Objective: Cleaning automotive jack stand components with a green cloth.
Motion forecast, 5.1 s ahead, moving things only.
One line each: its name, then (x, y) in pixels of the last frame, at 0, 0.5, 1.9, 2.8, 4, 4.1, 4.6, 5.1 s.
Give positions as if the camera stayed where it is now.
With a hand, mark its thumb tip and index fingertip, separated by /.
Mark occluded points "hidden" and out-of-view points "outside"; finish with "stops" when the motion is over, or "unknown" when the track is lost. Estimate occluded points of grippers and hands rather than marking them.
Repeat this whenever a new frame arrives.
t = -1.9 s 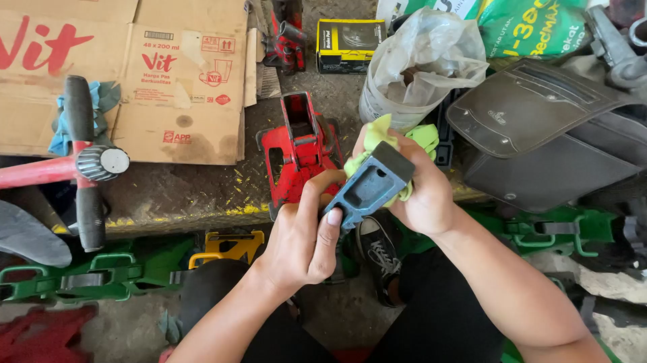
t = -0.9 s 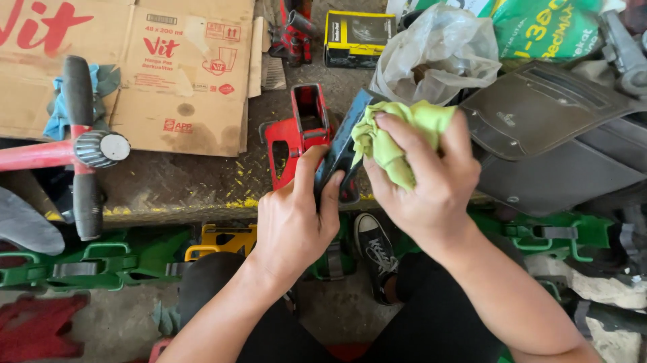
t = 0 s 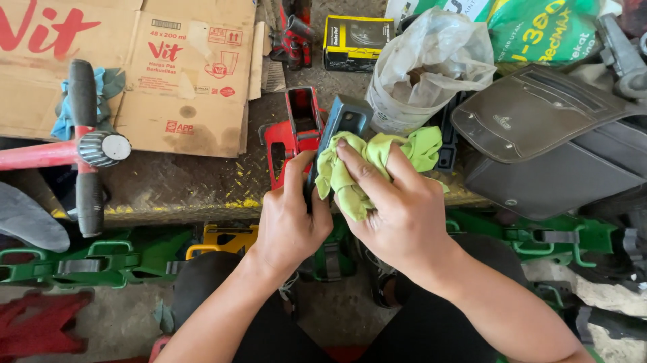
gray toothed jack stand bar: (332, 146) (324, 177) (318, 155) (319, 157) (319, 174) (318, 174) (318, 212) (329, 216)
light green cloth: (359, 169) (361, 236) (349, 172) (365, 148) (445, 144) (431, 135) (405, 114) (378, 162)
left hand: (319, 186)/(310, 151) (316, 193)/(311, 167) (320, 167)/(302, 145) (327, 167)/(308, 141) (319, 173)/(310, 155) (321, 170)/(314, 158) (309, 168)/(324, 181) (310, 186)/(346, 185)
right hand: (340, 185)/(341, 144) (330, 279)/(329, 234) (341, 183)/(341, 144) (359, 177)/(360, 105) (438, 154)/(433, 126) (432, 146)/(436, 113) (417, 119)/(390, 125) (352, 160)/(371, 133)

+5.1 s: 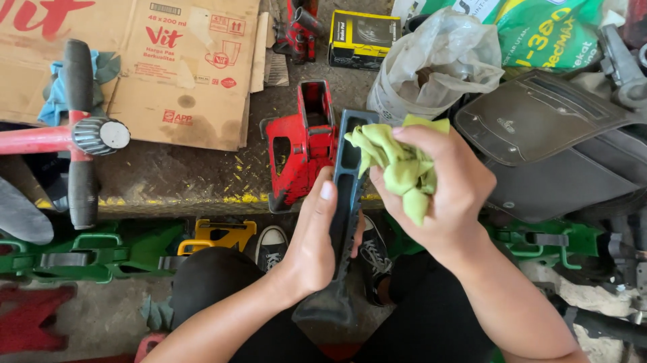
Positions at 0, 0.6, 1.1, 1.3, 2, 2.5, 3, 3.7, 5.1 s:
gray toothed jack stand bar: (342, 214) (336, 203) (325, 216) (335, 229) (331, 248) (344, 246) (335, 238) (328, 191) (335, 212)
light green cloth: (399, 161) (376, 185) (433, 143) (428, 151) (399, 148) (386, 155) (376, 149) (382, 139) (430, 105)
left hand: (325, 183)/(357, 183) (322, 180)/(342, 169) (294, 162)/(359, 213) (312, 165)/(369, 226) (329, 168)/(370, 228) (355, 197)/(354, 261) (344, 186)/(351, 240) (321, 158)/(336, 187) (311, 152)/(369, 179)
right hand: (371, 158)/(395, 131) (365, 197)/(356, 163) (416, 138)/(421, 117) (469, 153)/(417, 107) (379, 171)/(360, 157) (414, 153)/(390, 164) (421, 131)/(372, 179) (372, 154)/(365, 132) (438, 97)/(447, 89)

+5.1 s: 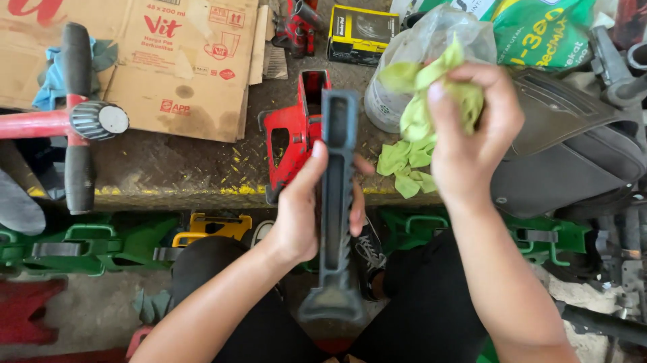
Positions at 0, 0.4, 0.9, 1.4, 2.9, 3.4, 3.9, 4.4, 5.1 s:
gray toothed jack stand bar: (337, 204) (304, 157) (301, 159) (278, 161) (214, 159) (198, 164) (179, 167) (257, 183) (228, 162)
light green cloth: (433, 99) (324, 163) (323, 173) (316, 201) (327, 220) (324, 234) (313, 215) (327, 244) (300, 206)
left hand: (314, 143)/(370, 172) (283, 149)/(316, 137) (283, 156)/(307, 130) (243, 150)/(279, 147) (138, 152)/(208, 139) (87, 172)/(193, 150) (67, 160)/(189, 171) (181, 150)/(264, 180) (155, 141)/(236, 150)
right hand: (440, 90)/(449, 83) (348, 188)/(325, 147) (346, 186)/(322, 161) (331, 233)/(312, 207) (331, 241)/(321, 218) (332, 249)/(317, 229) (314, 223)/(299, 195) (319, 275)/(341, 254) (330, 236)/(301, 206)

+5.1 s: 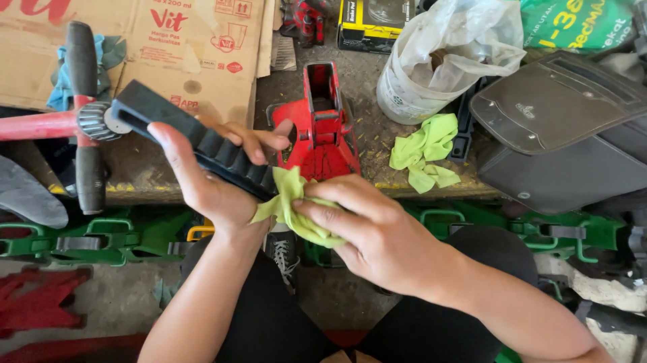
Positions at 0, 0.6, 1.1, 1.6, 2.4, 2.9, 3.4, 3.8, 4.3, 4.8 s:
gray toothed jack stand bar: (224, 161) (247, 172) (257, 169) (272, 161) (324, 249) (344, 177) (384, 260) (394, 227) (351, 230) (365, 237)
light green cloth: (298, 207) (308, 208) (298, 230) (305, 223) (366, 163) (353, 197) (443, 232) (444, 110) (323, 158) (413, 123)
left hand: (148, 141)/(233, 148) (207, 165)/(276, 168) (216, 173)/(293, 184) (259, 171)/(321, 142) (374, 196)/(373, 216) (363, 203)/(365, 170) (394, 219)/(414, 211) (373, 192)/(409, 252) (337, 182)/(363, 213) (357, 193)/(383, 252)
right hand: (331, 237)/(298, 207) (312, 223)/(314, 202) (306, 248)/(303, 223) (303, 245)/(312, 215) (367, 165)/(373, 156) (349, 201)/(370, 173) (494, 274)/(451, 226) (527, 99)/(445, 97) (329, 175)/(312, 163) (419, 159)/(420, 139)

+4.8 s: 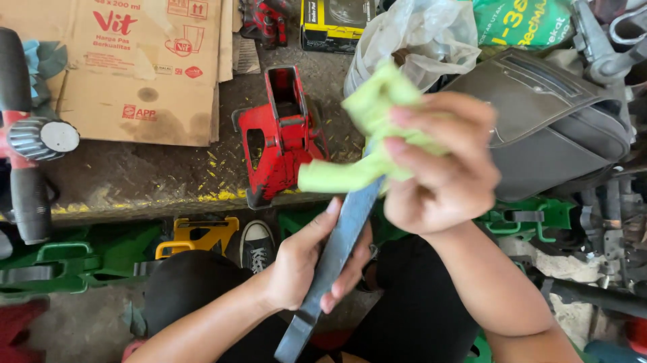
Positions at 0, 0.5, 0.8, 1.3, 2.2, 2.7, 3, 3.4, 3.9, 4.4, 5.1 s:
gray toothed jack stand bar: (341, 242) (326, 245) (338, 239) (328, 267) (337, 205) (171, 160) (103, 159) (160, 158) (172, 144) (183, 163) (198, 170)
light green cloth: (379, 126) (354, 139) (402, 132) (392, 191) (381, 108) (250, 247) (258, 227) (316, 257) (275, 225) (298, 234) (293, 258)
left hand: (330, 197)/(360, 255) (319, 191)/(344, 261) (329, 195)/(349, 266) (344, 213)/(359, 279) (341, 204)/(343, 216) (222, 221)/(256, 189) (106, 179)/(183, 174) (137, 162)/(205, 157) (159, 157)/(213, 154) (155, 152)/(211, 157) (156, 144)/(197, 150)
right hand: (388, 161)/(387, 142) (350, 169)/(348, 161) (408, 149)/(417, 117) (403, 154)/(408, 172) (381, 129)/(393, 78) (294, 268)/(273, 245) (290, 260)/(273, 249) (343, 223)/(325, 206) (275, 269)/(258, 200) (283, 273)/(321, 237) (271, 291)/(282, 235)

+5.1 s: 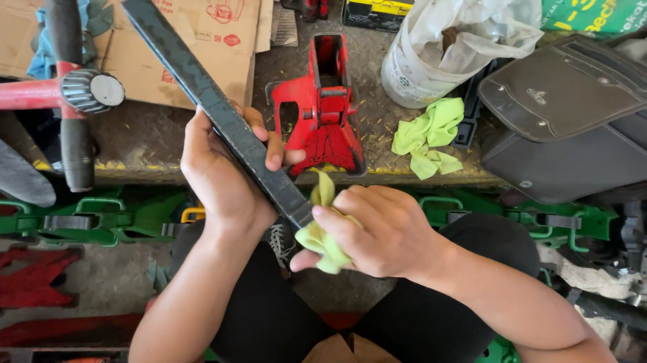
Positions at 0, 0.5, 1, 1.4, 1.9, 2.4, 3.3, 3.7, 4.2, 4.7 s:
gray toothed jack stand bar: (238, 136) (258, 158) (257, 142) (257, 143) (262, 139) (265, 137) (263, 149) (269, 151) (264, 149) (259, 144)
light green cloth: (326, 234) (325, 219) (317, 208) (322, 202) (328, 226) (338, 217) (342, 177) (359, 179) (358, 205) (322, 204)
left hand: (200, 106)/(239, 116) (224, 110)/(243, 119) (234, 113)/(256, 125) (236, 115)/(258, 128) (244, 130)/(269, 139) (249, 130)/(280, 143) (223, 124)/(262, 134) (238, 119)/(267, 129) (218, 114)/(243, 120) (222, 115)/(244, 121)
right hand: (300, 264)/(318, 210) (308, 268)/(296, 273) (301, 243)/(291, 243) (313, 242)/(313, 226) (332, 295)/(328, 186) (334, 206)/(316, 192) (333, 168)/(353, 168) (382, 174)/(348, 174) (364, 222)/(367, 194) (321, 220)/(333, 206)

